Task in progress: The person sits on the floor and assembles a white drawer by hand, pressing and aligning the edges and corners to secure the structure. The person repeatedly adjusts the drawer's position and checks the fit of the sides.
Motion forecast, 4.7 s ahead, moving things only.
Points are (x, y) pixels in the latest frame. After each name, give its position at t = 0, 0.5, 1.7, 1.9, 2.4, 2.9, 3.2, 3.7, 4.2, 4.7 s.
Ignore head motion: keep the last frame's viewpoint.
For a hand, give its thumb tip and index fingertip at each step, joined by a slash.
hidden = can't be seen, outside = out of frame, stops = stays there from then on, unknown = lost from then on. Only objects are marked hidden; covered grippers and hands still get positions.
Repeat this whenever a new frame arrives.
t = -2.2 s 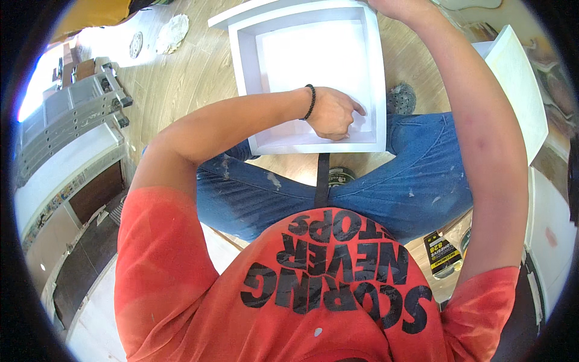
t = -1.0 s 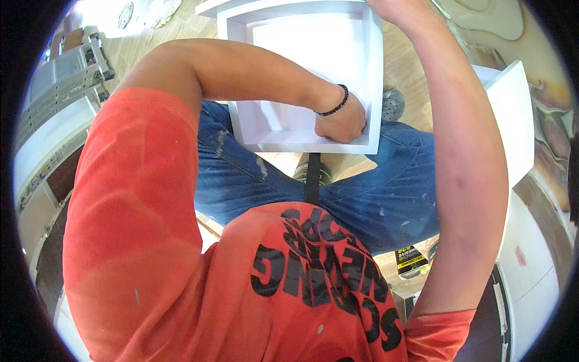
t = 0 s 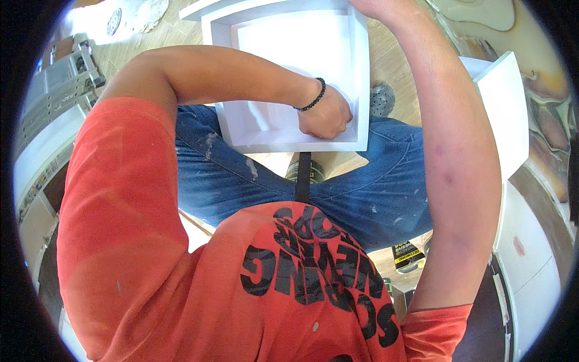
left hand: (317, 128)/(319, 122) (329, 131)/(314, 122) (363, 122)/(339, 134) (359, 119)/(337, 132) (347, 114)/(336, 109) (349, 121)/(344, 114) (350, 114)/(342, 109) (351, 121)/(341, 115) (348, 83)/(330, 87) (331, 71)/(322, 73)

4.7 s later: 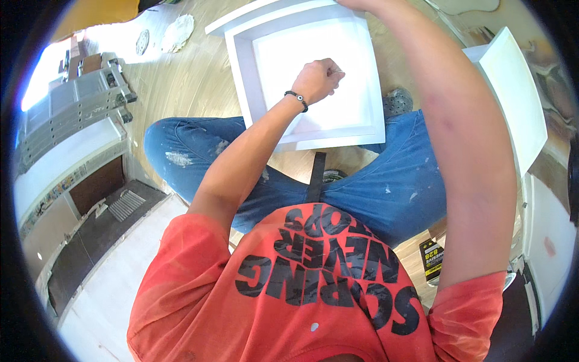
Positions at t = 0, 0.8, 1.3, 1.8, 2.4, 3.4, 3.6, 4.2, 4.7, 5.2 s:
left hand: (343, 74)/(336, 78) (338, 79)/(327, 72) (330, 67)/(320, 64) (206, 40)/(201, 30) (332, 76)/(330, 73) (146, 27)/(149, 28) (158, 25)/(160, 19) (248, 12)/(241, 6) (255, 13)/(247, 3) (254, 18)/(245, 5)
right hand: outside outside outside outside outside outside (320, 23)/(320, 3) (357, 92)/(357, 67) (356, 97)/(351, 74) (352, 86)/(355, 84)

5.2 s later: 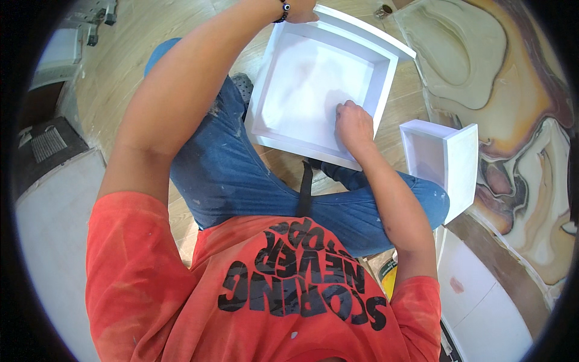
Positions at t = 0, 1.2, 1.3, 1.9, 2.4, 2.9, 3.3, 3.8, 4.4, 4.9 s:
right hand: (342, 115)/(343, 114) (342, 87)/(378, 80) (340, 88)/(376, 82) (336, 91)/(373, 86) (332, 92)/(372, 86) (336, 95)/(368, 83) (339, 89)/(366, 81) (419, 89)/(420, 93) (333, 90)/(353, 73) (292, 84)/(294, 62)

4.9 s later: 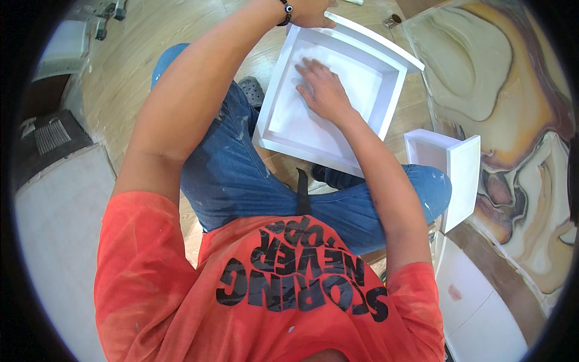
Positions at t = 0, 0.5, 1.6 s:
left hand: (328, 24)/(328, 4) (328, 24)/(325, 4) (341, 23)/(335, 7)
right hand: (299, 90)/(301, 68) (291, 86)/(292, 71) (321, 49)/(315, 44)

